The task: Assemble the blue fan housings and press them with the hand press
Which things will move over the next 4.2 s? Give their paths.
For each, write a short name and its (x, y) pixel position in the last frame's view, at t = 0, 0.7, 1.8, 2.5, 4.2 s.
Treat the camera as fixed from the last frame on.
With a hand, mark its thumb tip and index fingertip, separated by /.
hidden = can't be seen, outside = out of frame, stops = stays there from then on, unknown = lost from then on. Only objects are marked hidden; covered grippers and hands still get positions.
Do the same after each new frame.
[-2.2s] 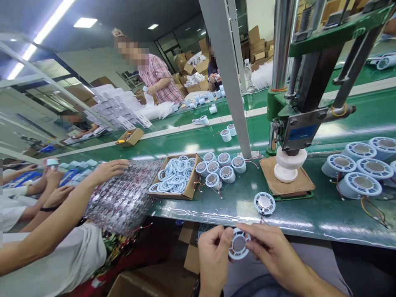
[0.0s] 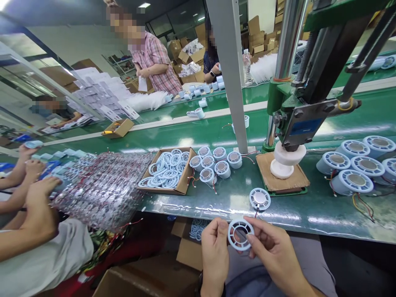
blue fan housing with ring cover: (240, 236) (243, 228) (243, 227) (258, 203) (283, 166)
hand press lever with red grip: (363, 54) (363, 54) (363, 54) (363, 54) outside
left hand: (228, 217)/(230, 238) (248, 243)/(229, 212) (256, 243)/(240, 210) (261, 210)/(256, 190) (290, 174)/(280, 149)
right hand: (243, 234)/(237, 222) (248, 223)/(242, 215) (254, 230)/(244, 209) (264, 212)/(260, 187) outside/(395, 19)

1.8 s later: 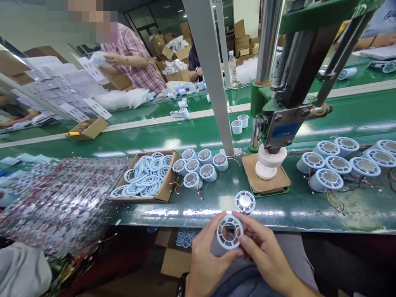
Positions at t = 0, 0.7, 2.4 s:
blue fan housing with ring cover: (228, 233) (244, 206) (268, 167)
hand press lever with red grip: (338, 59) (338, 59) outside
left hand: (241, 249)/(225, 215) (247, 213)/(242, 192) (274, 174)/(264, 151)
right hand: (239, 235)/(229, 214) (250, 214)/(245, 189) outside/(361, 30)

